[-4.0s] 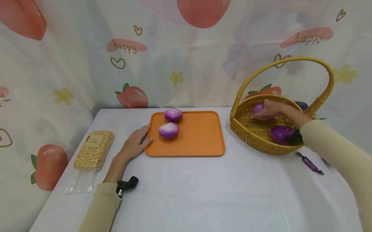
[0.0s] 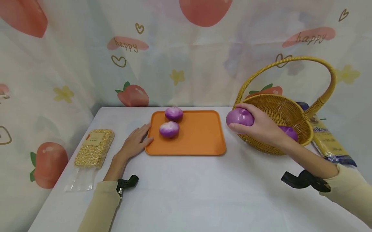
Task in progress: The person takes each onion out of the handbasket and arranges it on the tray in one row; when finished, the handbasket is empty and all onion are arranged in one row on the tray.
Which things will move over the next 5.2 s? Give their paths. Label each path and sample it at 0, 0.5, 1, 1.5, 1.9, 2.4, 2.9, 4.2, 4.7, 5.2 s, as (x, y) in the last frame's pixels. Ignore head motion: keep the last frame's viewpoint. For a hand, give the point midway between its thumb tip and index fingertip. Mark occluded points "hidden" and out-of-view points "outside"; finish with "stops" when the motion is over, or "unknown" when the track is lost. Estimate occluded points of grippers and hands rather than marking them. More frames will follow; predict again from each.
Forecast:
light purple onion: (240, 119) (223, 125) (208, 120) (201, 113) (196, 112) (194, 112) (193, 113) (193, 115) (191, 120) (191, 120)
right hand: (239, 115) (224, 122) (211, 117) (204, 107) (200, 108) (198, 108) (198, 109) (199, 105) (216, 121) (242, 131)

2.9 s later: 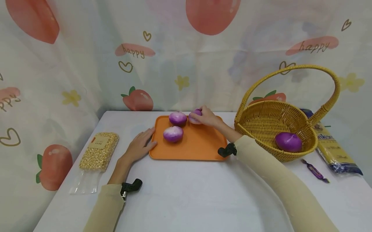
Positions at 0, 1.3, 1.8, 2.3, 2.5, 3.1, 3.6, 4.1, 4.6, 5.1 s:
light purple onion: (197, 117) (198, 120) (195, 125) stops
dark purple onion: (288, 142) (288, 142) (288, 142) (288, 142) (288, 142) (288, 142) (288, 142) (290, 139) (285, 138) (281, 135)
right hand: (202, 114) (203, 110) (220, 125) (246, 136) (252, 139) (267, 139) (285, 133) (288, 138) (282, 137) (279, 134)

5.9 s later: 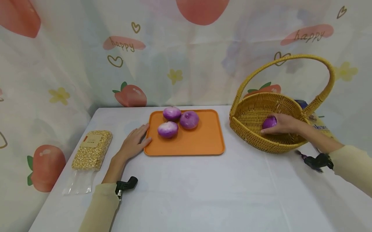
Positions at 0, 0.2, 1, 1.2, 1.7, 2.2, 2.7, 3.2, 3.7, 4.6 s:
dark purple onion: (272, 125) (272, 125) (272, 125) (273, 125) (272, 115) (258, 129) (250, 134) (236, 140) (216, 139) (195, 133)
right hand: (271, 124) (271, 125) (271, 125) (271, 125) (269, 116) (254, 129) (251, 133) (239, 138) (216, 138) (196, 131)

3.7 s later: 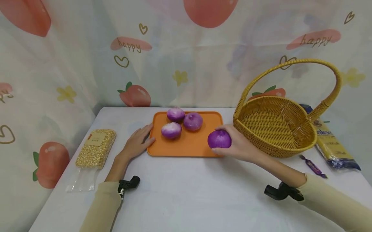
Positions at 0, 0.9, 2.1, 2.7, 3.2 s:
dark purple onion: (220, 140) (198, 134) (193, 132) (194, 136) (195, 136)
right hand: (219, 140) (199, 132) (197, 129) (199, 130) (204, 134)

